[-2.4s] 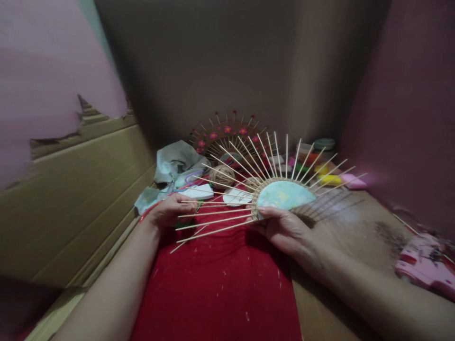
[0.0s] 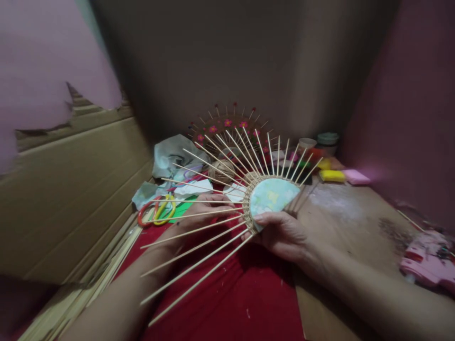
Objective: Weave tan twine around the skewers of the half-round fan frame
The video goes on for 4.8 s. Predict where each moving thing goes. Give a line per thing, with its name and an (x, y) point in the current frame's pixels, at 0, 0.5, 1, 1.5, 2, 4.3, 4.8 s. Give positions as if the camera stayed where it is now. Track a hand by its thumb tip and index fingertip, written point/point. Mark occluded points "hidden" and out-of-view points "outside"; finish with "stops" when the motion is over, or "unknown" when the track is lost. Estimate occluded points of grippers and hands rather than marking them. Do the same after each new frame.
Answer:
half-round skewer fan frame with pale blue base: (269, 193) (265, 195) (269, 195) (277, 194) (279, 194) (260, 202) (261, 203)
tan twine strand: hidden (242, 210) (244, 209) (228, 199) (221, 196) hidden hidden
right hand: (257, 224)/(250, 214) (257, 228)/(247, 216) (258, 224)/(255, 211) (261, 217)/(266, 208) (262, 215)/(267, 207) (255, 217)/(249, 209) (257, 226)/(250, 207)

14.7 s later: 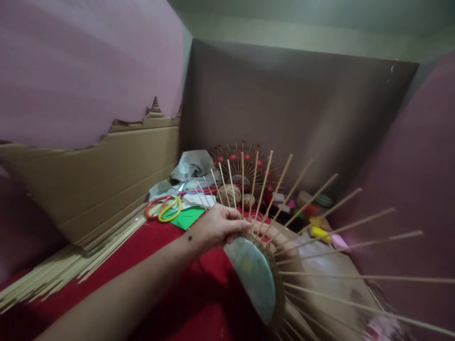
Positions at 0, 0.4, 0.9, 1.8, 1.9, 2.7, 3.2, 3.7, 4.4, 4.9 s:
half-round skewer fan frame with pale blue base: (259, 271) (250, 269) (248, 275) (252, 281) (251, 281) (245, 285) (248, 292) (251, 291) (250, 293) (252, 300)
tan twine strand: (256, 237) (252, 239) (247, 242) (250, 241) (252, 241) (260, 221) (252, 213) (253, 235) (254, 264) (256, 267)
left hand: (253, 225)/(243, 236) (243, 229)/(238, 239) (239, 237)/(234, 244) (243, 246)/(246, 252) (243, 246)/(244, 252) (239, 249)/(238, 256) (237, 253)/(236, 262) (239, 252)/(239, 261) (242, 255)/(246, 248) (246, 260)/(253, 247)
right hand: (260, 232)/(252, 225) (258, 241)/(262, 240) (259, 246)/(250, 234) (260, 245)/(256, 235) (264, 241)/(259, 231) (277, 190)/(281, 196) (263, 171)/(268, 178) unknown

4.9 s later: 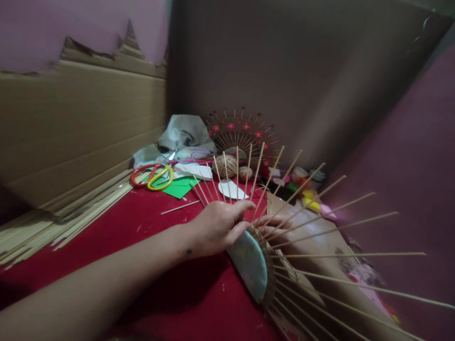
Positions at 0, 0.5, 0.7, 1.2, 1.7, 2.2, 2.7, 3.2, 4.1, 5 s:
half-round skewer fan frame with pale blue base: (255, 258) (253, 257) (253, 257) (251, 259) (251, 260) (251, 261) (251, 261) (247, 243) stops
tan twine strand: (257, 229) (252, 227) (251, 226) (255, 228) (253, 228) (254, 229) (253, 229) (256, 222) (264, 219) (266, 193)
left hand: (248, 224)/(255, 211) (240, 220)/(242, 222) (239, 222)/(243, 224) (247, 221)/(251, 219) (245, 216)/(248, 197) (249, 224)/(261, 191) (248, 224)/(262, 190) (239, 210)/(254, 195) (243, 213)/(247, 178) (241, 212)/(247, 179)
right hand: (257, 229)/(253, 226) (256, 228)/(250, 223) (255, 228)/(249, 223) (255, 230)/(255, 231) (254, 230)/(252, 230) (256, 231)/(254, 229) (256, 231)/(254, 230) (258, 220)/(257, 222) (275, 217)/(278, 217) (293, 159)/(302, 168)

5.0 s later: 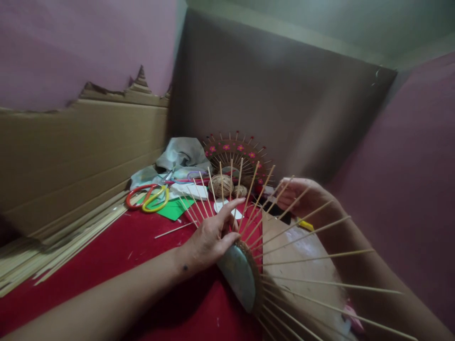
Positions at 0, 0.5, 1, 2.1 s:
tan twine strand: (260, 215) (270, 208) (270, 228) (253, 249)
right hand: (283, 182)/(292, 191) (302, 173)/(306, 183) (291, 206)/(298, 212) (253, 250)/(254, 247)

